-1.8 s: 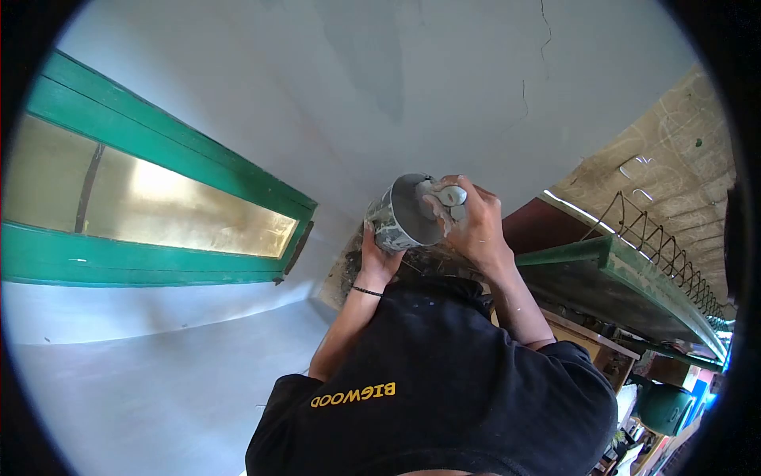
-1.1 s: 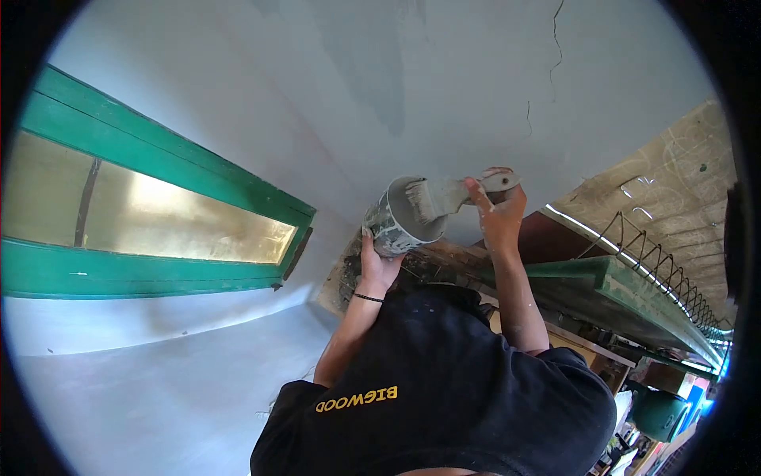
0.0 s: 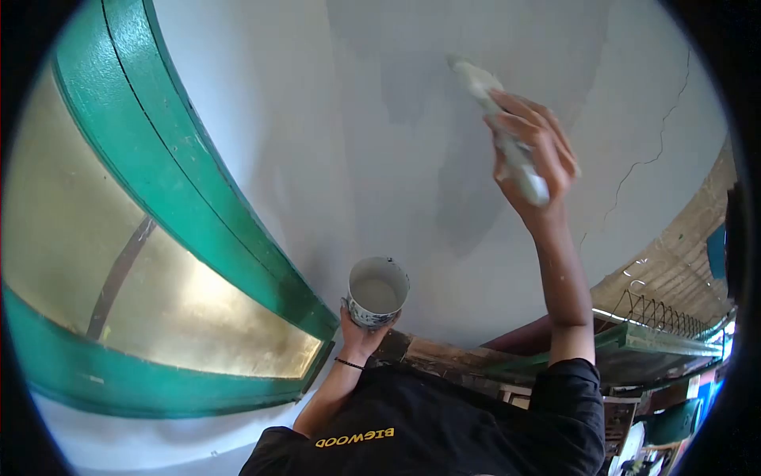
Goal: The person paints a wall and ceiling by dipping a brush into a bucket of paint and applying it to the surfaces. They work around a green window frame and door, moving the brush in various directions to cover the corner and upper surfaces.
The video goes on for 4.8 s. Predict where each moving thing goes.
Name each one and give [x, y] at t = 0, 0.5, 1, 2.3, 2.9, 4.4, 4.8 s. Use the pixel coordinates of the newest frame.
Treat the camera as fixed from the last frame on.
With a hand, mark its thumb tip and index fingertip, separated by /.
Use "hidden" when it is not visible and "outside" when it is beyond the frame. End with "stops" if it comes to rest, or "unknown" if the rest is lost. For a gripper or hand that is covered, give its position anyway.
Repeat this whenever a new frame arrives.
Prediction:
small paint bucket: [377, 292] [362, 288] [368, 287] [358, 296] [352, 294] [390, 302] [389, 305]
paint brush: [501, 125] [411, 240] [452, 114] [488, 170] [445, 281] [588, 189] [484, 272]
left hand: [343, 297]/[373, 284] [328, 290]/[361, 283] [334, 285]/[363, 280] [330, 292]/[365, 291] [322, 292]/[358, 291] [369, 305]/[398, 298] [363, 312]/[398, 301]
right hand: [492, 126]/[503, 121] [410, 255]/[403, 250] [458, 127]/[446, 108] [486, 182]/[489, 186] [445, 294]/[445, 282] [581, 186]/[586, 196] [479, 285]/[480, 290]

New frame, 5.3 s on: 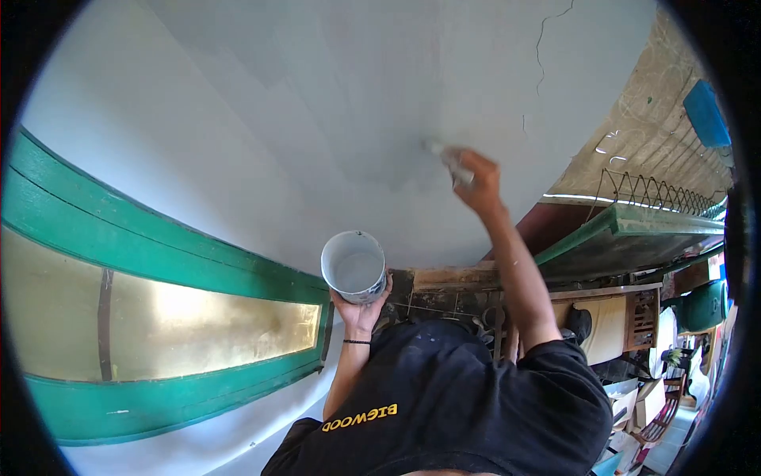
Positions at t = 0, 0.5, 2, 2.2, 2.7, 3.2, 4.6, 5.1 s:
small paint bucket: [354, 267] [364, 277] [371, 233] [369, 231] [370, 232] [370, 240] [350, 244] [365, 248]
paint brush: [451, 161] [471, 87] [442, 182] [448, 173] [456, 149] [466, 122] [431, 199] [471, 101]
left hand: [325, 282]/[364, 259] [337, 290]/[372, 266] [342, 240]/[375, 228] [340, 238]/[374, 226] [341, 240]/[375, 228] [343, 244]/[376, 234] [326, 251]/[356, 237] [352, 246]/[381, 237]
right hand: [456, 169]/[450, 155] [479, 106]/[476, 98] [444, 201]/[438, 195] [453, 187]/[444, 174] unknown

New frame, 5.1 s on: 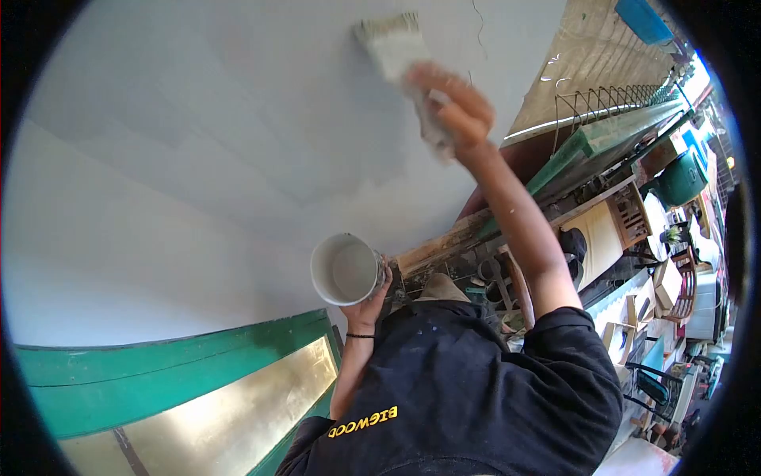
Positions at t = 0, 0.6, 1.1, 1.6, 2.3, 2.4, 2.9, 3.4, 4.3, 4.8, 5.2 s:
small paint bucket: [347, 270] [347, 292] [356, 281] [389, 269] [530, 253] [538, 252] [557, 256] [532, 254] [409, 236] [354, 253] [360, 244]
paint brush: [411, 76] [423, 222] [461, 103] [473, 233] [594, 253] [604, 253] [646, 263] [635, 247] [458, 218] [345, 237] [359, 220]
left hand: [333, 274]/[357, 252] [335, 286]/[357, 267] [355, 275]/[379, 259] [387, 263]/[408, 249] [534, 247]/[548, 242] [543, 245]/[553, 243] [548, 242]/[570, 249] [509, 247]/[541, 246] [369, 240]/[395, 224] [320, 259]/[334, 238] [321, 256]/[340, 235]
right hand: [421, 97]/[444, 114] [424, 230]/[420, 223] [460, 140]/[481, 153] [470, 236]/[476, 229] [595, 250]/[600, 248] [605, 251]/[608, 250] [650, 266]/[651, 270] [642, 251]/[643, 251] [453, 219]/[466, 204] [339, 244]/[350, 226] [353, 224]/[366, 205]

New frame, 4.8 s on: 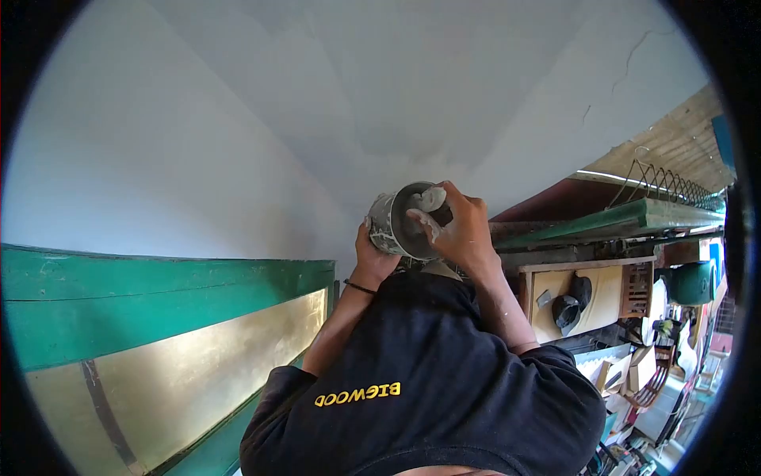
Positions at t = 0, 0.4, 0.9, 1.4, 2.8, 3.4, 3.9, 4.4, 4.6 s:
small paint bucket: [405, 221] [414, 214] [448, 229] [439, 248] [333, 267] [328, 269] [317, 281] stops
paint brush: [423, 206] [448, 195] [505, 214] [489, 214] [259, 126] [193, 50] [303, 176] [185, 55] [293, 155]
left hand: [368, 215]/[389, 199] [370, 212]/[396, 197] [411, 240]/[430, 221] [403, 269]/[424, 243] [296, 285]/[323, 260] [291, 287]/[316, 261] [285, 300]/[313, 273] stops
right hand: [414, 212]/[433, 197] [440, 197]/[461, 182] [501, 211]/[509, 202] [511, 199]/[504, 197] [271, 133]/[245, 115] [217, 80]/[203, 83] [315, 187]/[300, 185] [210, 72]/[190, 79] [304, 180]/[295, 178]

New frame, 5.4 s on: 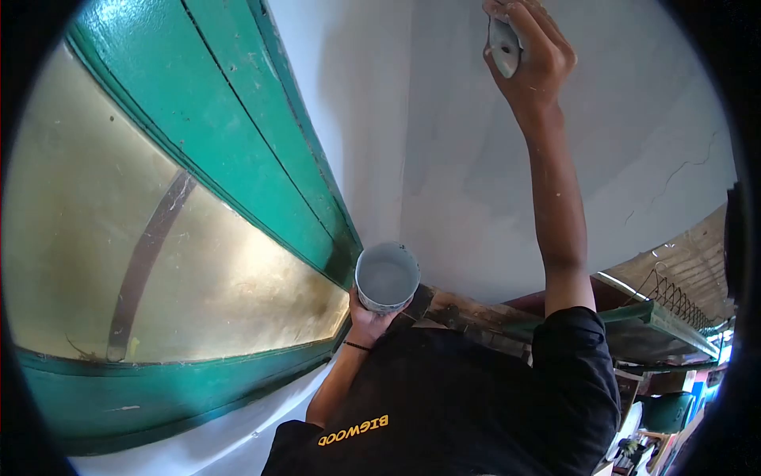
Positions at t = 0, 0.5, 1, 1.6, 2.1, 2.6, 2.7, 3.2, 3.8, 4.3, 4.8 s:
small paint bucket: [386, 277] [384, 281] [382, 286] [377, 282] [374, 280] [373, 279] [371, 282] stops
paint brush: [503, 36] [417, 226] [474, 56] [426, 217] [561, 71] [440, 221] [435, 229] [511, 81] [444, 225] [524, 115] [439, 214]
left hand: [350, 279]/[385, 266] [348, 284]/[384, 274] [348, 287]/[384, 276] [346, 287]/[377, 274] [343, 285]/[380, 272] [340, 284]/[376, 271] stops
right hand: [492, 12]/[492, 3] [420, 237]/[416, 225] [478, 70]/[469, 47] [423, 230]/[419, 219] [556, 63]/[560, 54] [436, 234]/[434, 225] [439, 235]/[437, 224] [510, 87]/[509, 78] [443, 238]/[439, 228] [524, 115]/[531, 125] [436, 229]/[431, 222]

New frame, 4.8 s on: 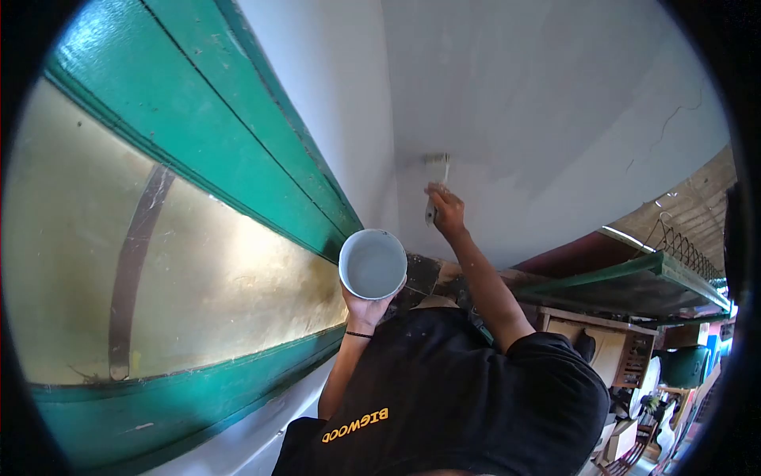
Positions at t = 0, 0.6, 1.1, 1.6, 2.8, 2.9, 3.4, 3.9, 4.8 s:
small paint bucket: [372, 264] [368, 262] [369, 264] [377, 258] [387, 274] [390, 273] [419, 281] [480, 276] [570, 273]
paint brush: [435, 182] [470, 27] [441, 184] [471, 162] [568, 136] [577, 134] [511, 232] [556, 249] [623, 278]
left hand: [343, 269]/[375, 251] [338, 269]/[371, 249] [342, 271]/[373, 254] [351, 263]/[384, 247] [362, 269]/[396, 258] [364, 268]/[400, 259] [391, 274]/[421, 267] [463, 275]/[496, 270] [550, 258]/[564, 255]
right hand: [435, 197]/[428, 191] outside/[468, 0] [439, 202]/[434, 198] [475, 173]/[475, 167] [561, 149]/[568, 168] [573, 155]/[574, 153] [512, 235]/[518, 232] [567, 248]/[571, 248] [618, 278]/[629, 274]

